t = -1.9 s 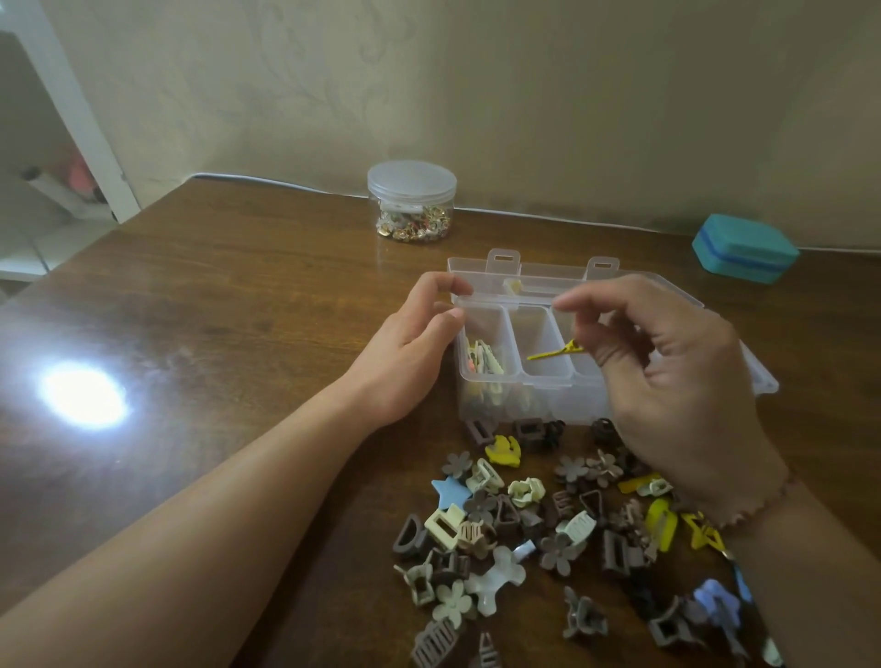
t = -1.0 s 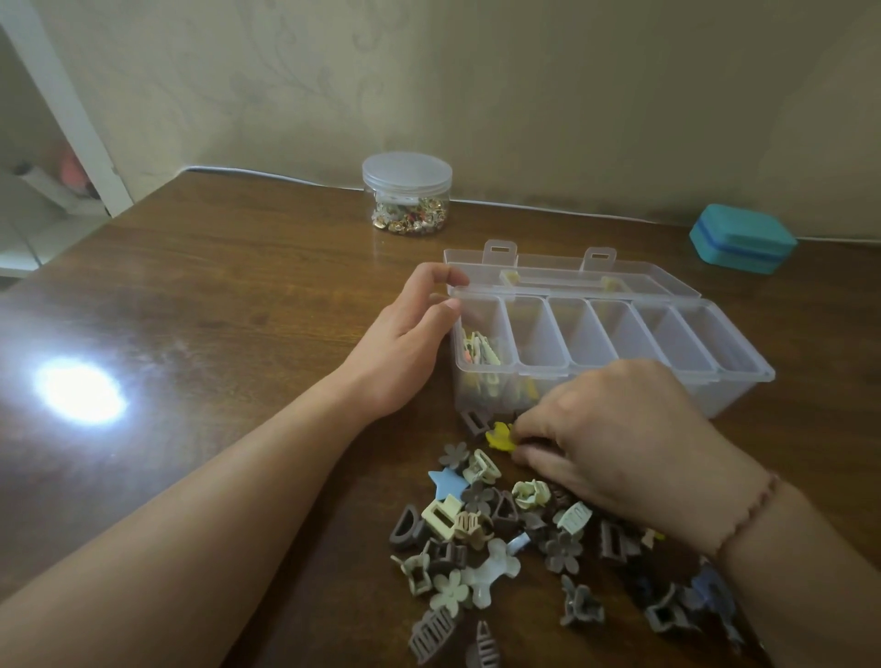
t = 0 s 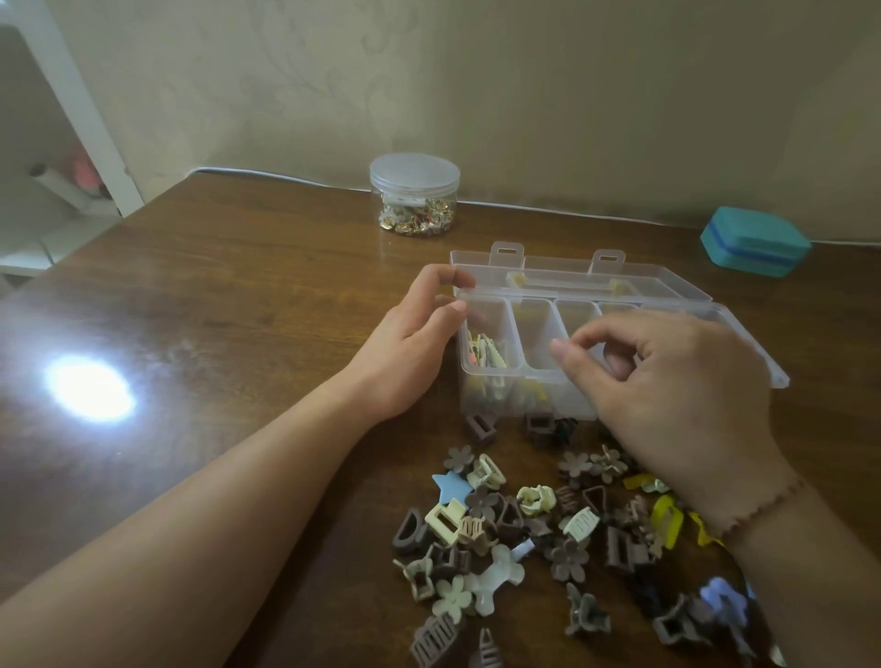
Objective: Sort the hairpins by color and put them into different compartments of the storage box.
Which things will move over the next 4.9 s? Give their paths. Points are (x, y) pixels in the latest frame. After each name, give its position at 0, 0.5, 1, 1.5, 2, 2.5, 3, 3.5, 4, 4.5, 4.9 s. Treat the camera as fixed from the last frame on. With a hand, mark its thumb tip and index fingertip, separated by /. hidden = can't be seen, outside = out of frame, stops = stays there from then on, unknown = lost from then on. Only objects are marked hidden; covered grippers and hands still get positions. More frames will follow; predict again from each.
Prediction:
light blue star hair clip: (452, 488) (452, 488) (462, 480) (550, 340) hidden hidden hidden hidden hidden hidden hidden
white bone-shaped hair clip: (497, 576) (497, 576) (497, 576) (497, 576) (497, 576) (492, 567) (541, 328) hidden hidden hidden hidden
small pale green hair clip: (655, 485) (655, 485) (655, 485) (655, 485) (655, 485) (655, 485) (655, 485) (655, 485) (654, 482) (557, 337) (535, 357)
left hand: (457, 300)/(475, 283) (459, 300)/(475, 285) (459, 299)/(475, 284) (458, 296)/(474, 283) (460, 303)/(478, 285) (455, 299)/(475, 285) (457, 306)/(477, 285) (470, 319)/(480, 288) (477, 321)/(482, 286) (470, 319)/(482, 287) (469, 319)/(480, 286)
right hand: (555, 340)/(563, 355) (475, 504)/(436, 484) (473, 498)/(455, 478) (564, 358)/(557, 328) (546, 473)/(537, 462) (507, 613)/(514, 583) (545, 342)/(550, 332) (670, 444)/(648, 432) (634, 488)/(633, 466) (573, 360)/(568, 313) (658, 467)/(658, 461)

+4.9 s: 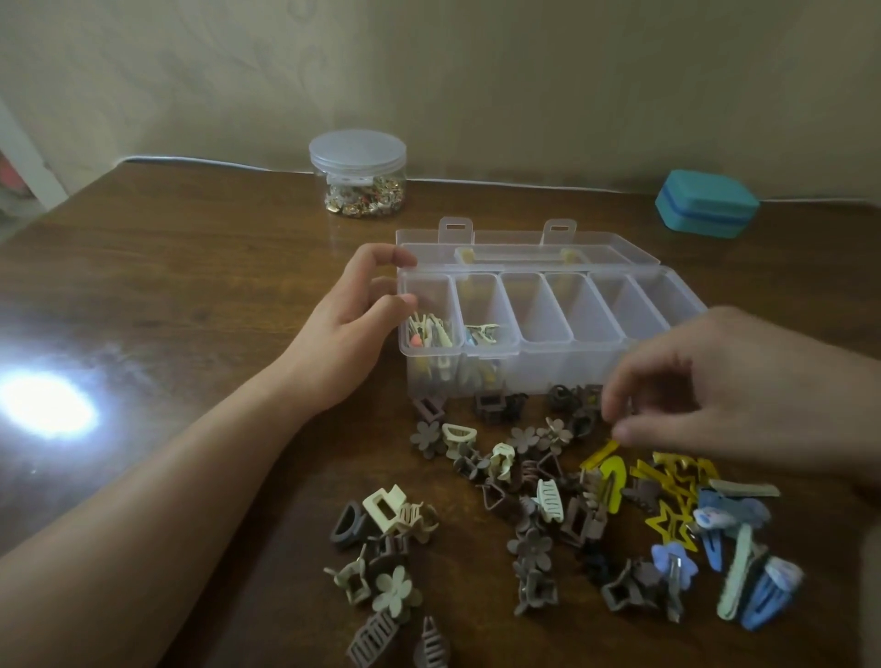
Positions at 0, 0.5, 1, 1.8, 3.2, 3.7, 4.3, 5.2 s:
straight yellow hair clip: (600, 455) (593, 455) (492, 277) (481, 331) hidden hidden hidden hidden
yellow-green hair clip: (613, 482) (613, 482) (613, 482) (612, 474) (476, 329) (476, 329) hidden hidden
yellow star-tipped hair clip: (663, 479) (663, 479) (663, 479) (663, 479) (663, 479) (628, 434) (472, 317) (472, 317)
yellow multi-star hair clip: (674, 463) (674, 463) (674, 463) (674, 463) (674, 463) (674, 463) (674, 463) (645, 437)
right hand: (602, 436)/(601, 430) (587, 435)/(593, 433) (508, 306)/(508, 309) (581, 503)/(583, 458) (643, 476)/(612, 445) (635, 425)/(629, 417) (548, 263)/(538, 228) (623, 448)/(631, 430)

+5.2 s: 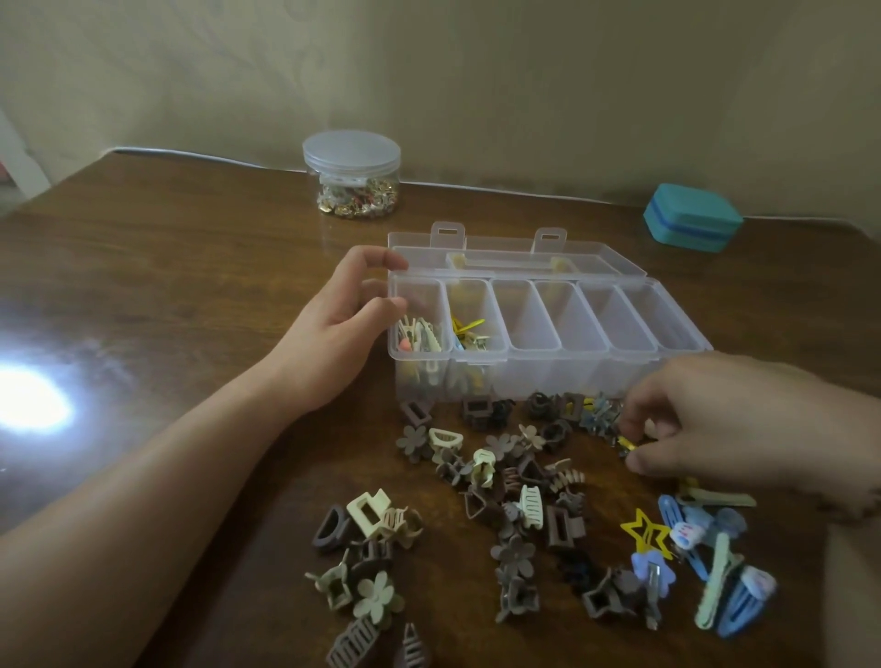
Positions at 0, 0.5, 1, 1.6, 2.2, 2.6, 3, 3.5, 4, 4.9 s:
yellow multi-star hair clip: (628, 445) (466, 318) (476, 344) (476, 344) hidden hidden hidden hidden hidden hidden
yellow open-star alligator clip: (683, 464) (683, 464) (683, 464) (657, 471) (540, 297) (490, 325) stops
small blue-grey hair clip: (593, 415) (593, 415) (593, 415) (593, 415) (593, 415) (593, 415) (593, 415) (614, 340) hidden hidden
small grey hair clip: (618, 423) (618, 423) (618, 423) (618, 423) (618, 423) (618, 423) (618, 423) (618, 423) (618, 423) (585, 411)
left hand: (399, 302)/(412, 267) (401, 301)/(410, 270) (399, 304)/(412, 267) (401, 304)/(413, 269) (400, 304)/(412, 269) (395, 300)/(411, 269) (368, 293)/(391, 260) (373, 288)/(392, 259) (379, 293)/(400, 259) (381, 290)/(398, 260)
right hand: (606, 456)/(615, 438) (468, 303)/(490, 321) (658, 413)/(649, 401) (645, 482)/(634, 428) (555, 298)/(540, 275) (616, 306)/(616, 305) (586, 430)/(567, 381) (610, 355)/(592, 366) (545, 296)/(535, 289) (572, 440)/(565, 402)

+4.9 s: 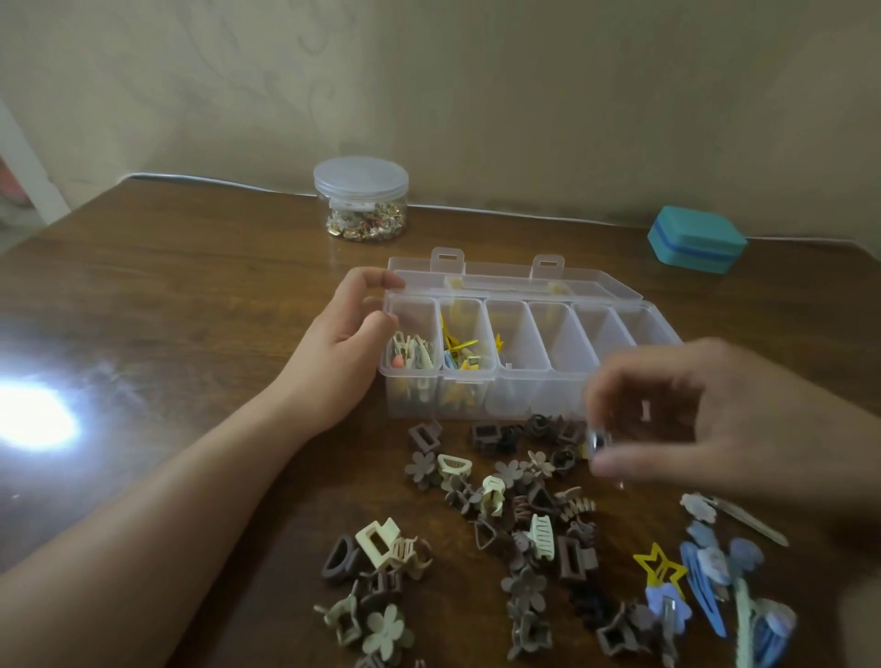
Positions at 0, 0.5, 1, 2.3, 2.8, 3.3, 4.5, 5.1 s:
yellow snap hair clip: (600, 440) (600, 440) (596, 456) (515, 366) (515, 366) (515, 366) hidden hidden
periwinkle flower hair clip: (668, 606) (668, 606) (668, 606) (668, 606) (668, 606) (678, 497) hidden hidden
yellow star-outline snap clip: (659, 566) (659, 566) (659, 566) (659, 566) (659, 566) (659, 566) (656, 552) (511, 365)
right hand: (584, 473)/(576, 432) (554, 313)/(557, 312) (580, 457)/(577, 436) (701, 606)/(666, 524) outside/(674, 577) (691, 558)/(663, 477) (657, 583)/(632, 556) (577, 362)/(548, 341)

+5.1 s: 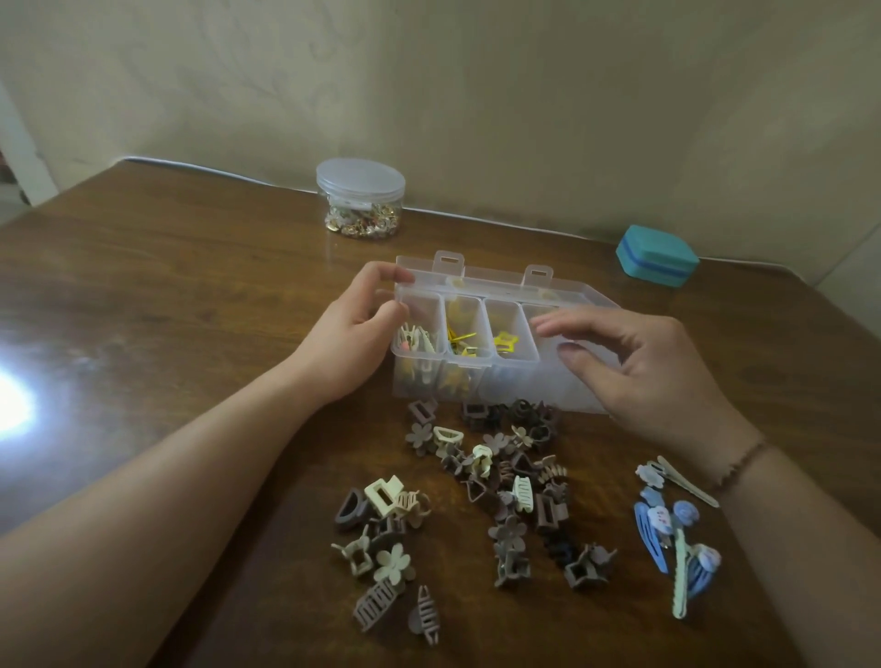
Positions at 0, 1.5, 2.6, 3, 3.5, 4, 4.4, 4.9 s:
long mint green hair clip: (680, 573) (523, 311) (504, 348) (504, 348) (504, 348) (504, 348) hidden hidden
blue snap clip with pale charm: (701, 570) (701, 570) (653, 437) (521, 339) (508, 379) (508, 379) hidden hidden
long cream alligator clip: (686, 481) hidden hidden hidden (685, 481) (670, 428) (519, 314) (507, 346)
right hand: (557, 349)/(534, 330) (525, 322)/(528, 323) (634, 463)/(643, 441) (513, 303)/(514, 310) (688, 503)/(685, 494) (668, 434)/(668, 429) (519, 297)/(518, 295) (643, 461)/(628, 441)

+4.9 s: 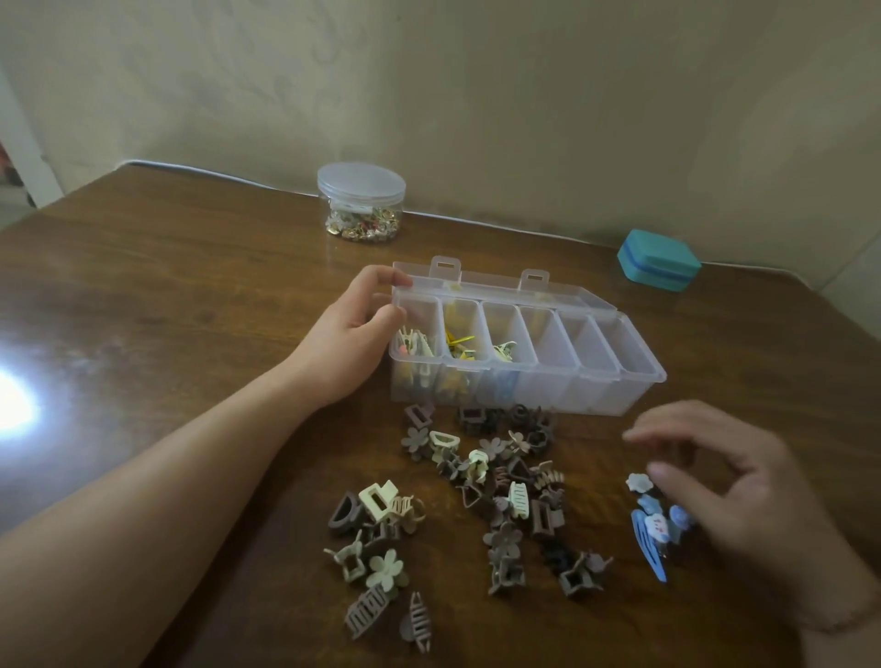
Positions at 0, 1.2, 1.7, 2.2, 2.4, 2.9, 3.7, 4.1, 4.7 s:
small white cloud hair clip: (639, 482) (594, 374) hidden hidden hidden hidden hidden hidden hidden
blue clip with round charm: (680, 518) (680, 518) (680, 518) (639, 481) (609, 475) (578, 475) (541, 391) (412, 329) (417, 333)
plain blue snap hair clip: (648, 544) (648, 544) (648, 544) (648, 544) (648, 544) (648, 544) (648, 544) (648, 544) (658, 574)
right hand: (641, 467)/(625, 448) (611, 372)/(599, 353) (596, 397)/(593, 381) (627, 505)/(596, 469) (595, 486)/(587, 464) (568, 478)/(561, 468) (527, 367)/(529, 366) (407, 314)/(391, 300) (632, 569)/(604, 528)

